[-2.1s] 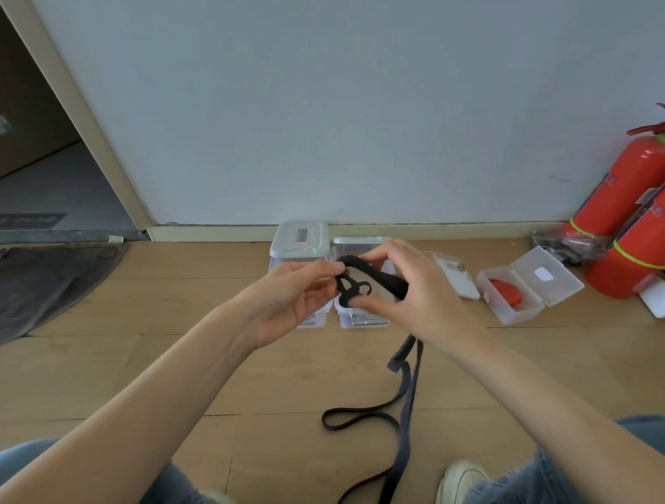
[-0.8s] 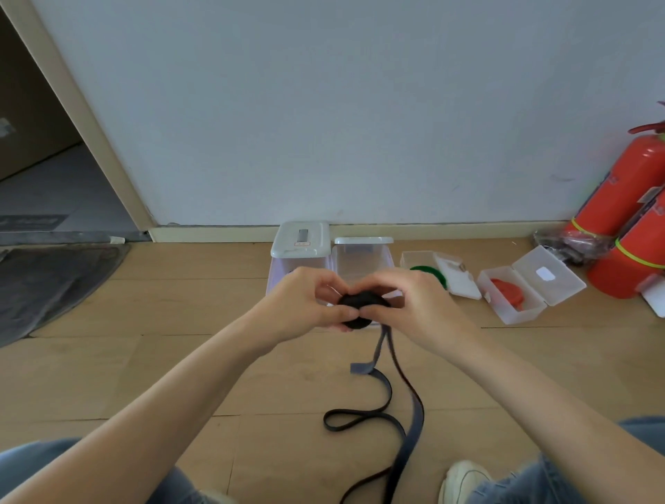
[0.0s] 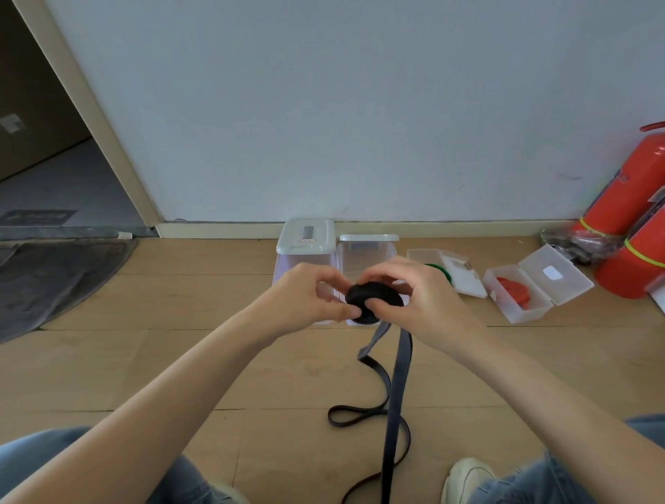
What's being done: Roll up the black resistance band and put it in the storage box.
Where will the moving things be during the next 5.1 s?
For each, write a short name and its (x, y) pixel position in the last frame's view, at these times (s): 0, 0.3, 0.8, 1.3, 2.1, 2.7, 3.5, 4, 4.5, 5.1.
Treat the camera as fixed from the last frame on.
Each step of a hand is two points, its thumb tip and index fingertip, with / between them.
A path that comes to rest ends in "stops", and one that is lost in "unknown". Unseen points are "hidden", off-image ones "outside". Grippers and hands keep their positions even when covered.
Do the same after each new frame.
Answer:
black resistance band: (372, 301) (366, 291) (351, 318) (345, 287) (347, 313) (341, 286) (341, 260) (352, 278) (346, 277) (348, 287)
left hand: (361, 313)/(361, 297) (362, 289)/(360, 280) (350, 320)/(351, 310) (339, 291)/(329, 282) (353, 304)/(346, 294) (345, 275)/(336, 265) (325, 255)/(334, 256) (343, 286)/(346, 271) (342, 260)/(348, 256) (342, 274)/(348, 267)
right hand: (366, 300)/(353, 283) (366, 284)/(367, 258) (358, 323)/(354, 302) (360, 306)/(366, 277) (355, 309)/(350, 287) (358, 290)/(364, 275) (358, 284)/(373, 267) (366, 283)/(375, 263) (365, 278)/(363, 262) (365, 284)/(372, 267)

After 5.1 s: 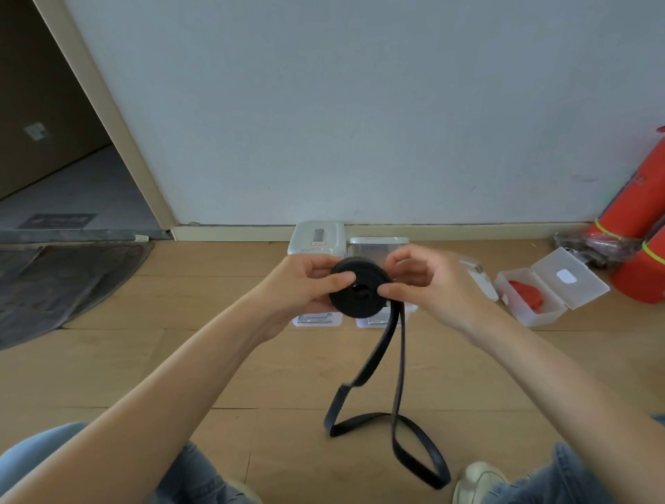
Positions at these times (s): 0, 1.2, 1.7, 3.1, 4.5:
black resistance band: (359, 288) (370, 290) (373, 314) (361, 335) (361, 320)
left hand: (354, 275)/(360, 269) (353, 299)/(355, 294) (366, 312)/(370, 300) (367, 321)/(372, 314) (365, 296)/(367, 289)
right hand: (376, 286)/(383, 269) (388, 295)/(394, 277) (381, 303)/(381, 282) (367, 323)/(369, 303) (372, 307)/(374, 275)

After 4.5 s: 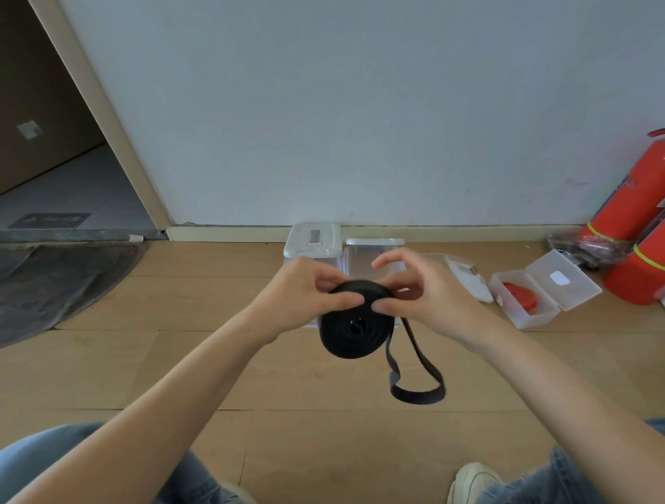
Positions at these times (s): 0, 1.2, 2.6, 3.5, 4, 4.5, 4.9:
black resistance band: (356, 320) (360, 318) (369, 281) (387, 255) (386, 248) (367, 283) (363, 291)
left hand: (361, 297)/(363, 290) (364, 313)/(371, 301) (345, 260)/(356, 263) (370, 250)/(373, 220) (371, 249)/(368, 242) (352, 296)/(348, 272) (352, 297)/(348, 273)
right hand: (368, 308)/(370, 276) (376, 293)/(362, 279) (409, 257)/(392, 240) (388, 301)/(396, 224) (377, 272)/(383, 248) (360, 299)/(376, 273) (353, 304)/(368, 274)

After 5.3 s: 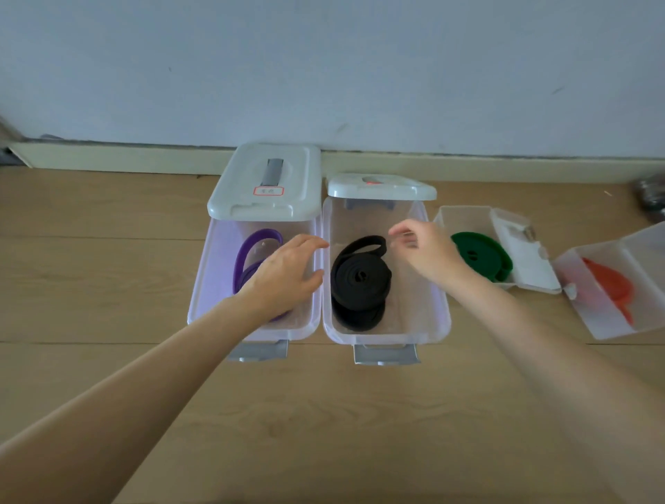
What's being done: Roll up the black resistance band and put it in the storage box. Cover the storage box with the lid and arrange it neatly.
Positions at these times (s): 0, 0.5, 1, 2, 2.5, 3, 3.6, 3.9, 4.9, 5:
white lid with gray handle: (380, 188) (378, 186) (389, 250) (397, 271) (397, 271) (403, 270) (400, 271) (394, 269) stops
white lid with gray handle: (269, 181) (269, 181) (269, 181) (269, 181) (269, 181) (269, 181) (269, 181) (269, 181) (255, 263) (255, 263)
large clear storage box: (384, 270) (384, 270) (384, 270) (399, 325) stops
left hand: (323, 265)/(329, 235) (336, 249)/(337, 219) (321, 253)/(325, 240) (362, 305)/(344, 257) (366, 304)/(354, 254) (369, 254)/(366, 211) (374, 252)/(364, 214) (317, 211)/(310, 173) (211, 295)/(206, 255) (214, 297)/(219, 262)
right hand: (390, 240)/(386, 231) (414, 181)/(417, 182) (439, 298)/(439, 269) (445, 304)/(460, 270) (406, 355)/(405, 278) (377, 249)/(393, 229) (356, 204)/(385, 197) (338, 189)/(360, 171) (240, 364)/(244, 284) (256, 368)/(241, 289)

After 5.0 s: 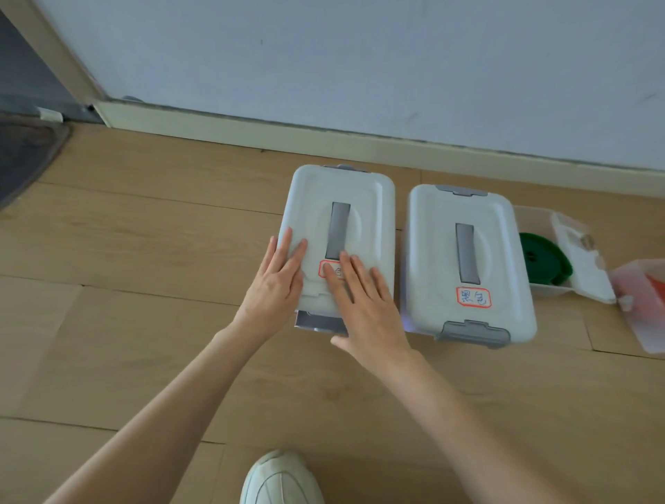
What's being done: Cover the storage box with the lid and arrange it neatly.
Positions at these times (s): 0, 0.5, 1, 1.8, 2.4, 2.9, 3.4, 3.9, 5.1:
small clear box with white hinged lid and green band: (540, 251) (540, 251) (540, 251) (540, 251) (535, 253) (568, 297) (551, 290) (552, 296) (599, 301)
left hand: (296, 266)/(302, 234) (295, 267)/(298, 233) (337, 241)/(332, 204) (411, 240)/(413, 202) (527, 299)/(523, 247) (567, 317)/(568, 277) (538, 275)/(530, 278) (547, 310)/(529, 302) (507, 299)/(520, 285)
right hand: (326, 337)/(323, 261) (322, 310)/(320, 264) (335, 190)/(363, 164) (496, 208)/(497, 188) (552, 285)/(549, 283) (618, 314)/(613, 313) (564, 318)/(579, 314) (539, 329)/(581, 306) (575, 303)/(589, 265)

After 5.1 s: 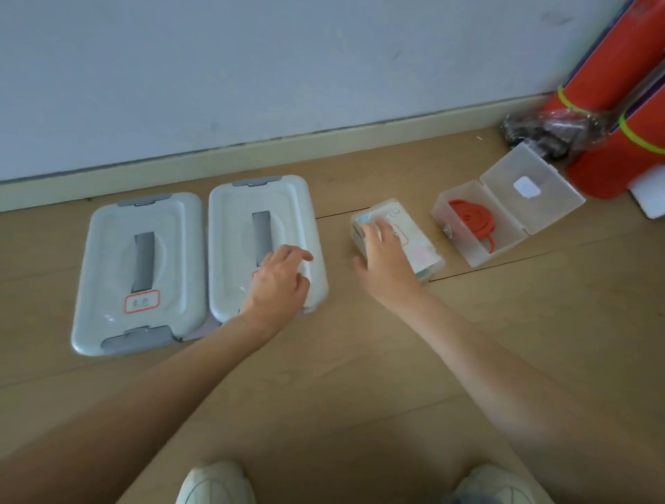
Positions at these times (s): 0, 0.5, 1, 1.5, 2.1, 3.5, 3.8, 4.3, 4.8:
white lid with gray handle: (143, 269) (142, 272) (90, 200) (239, 194) stops
large clear storage box: (151, 317) (163, 315) (152, 270) (266, 260) (239, 253) stops
small translucent hinged box with red band: (477, 222) (477, 222) (477, 222) (477, 222) (479, 222) (448, 259) (454, 258) (450, 254) (393, 219)
left hand: (295, 274)/(309, 257) (93, 320)/(71, 308) outside (183, 269)/(157, 238) (393, 267)/(390, 247) (425, 259)/(422, 239) (450, 265)/(431, 263) (434, 262)/(427, 240) (363, 286)/(365, 258)
right hand: (356, 256)/(362, 219) (159, 328)/(183, 298) (119, 264)/(134, 213) (291, 243)/(300, 201) (465, 263)/(476, 240) (434, 285)/(460, 247) (453, 285)/(470, 246) (451, 290)/(464, 246) (393, 260)/(402, 213)

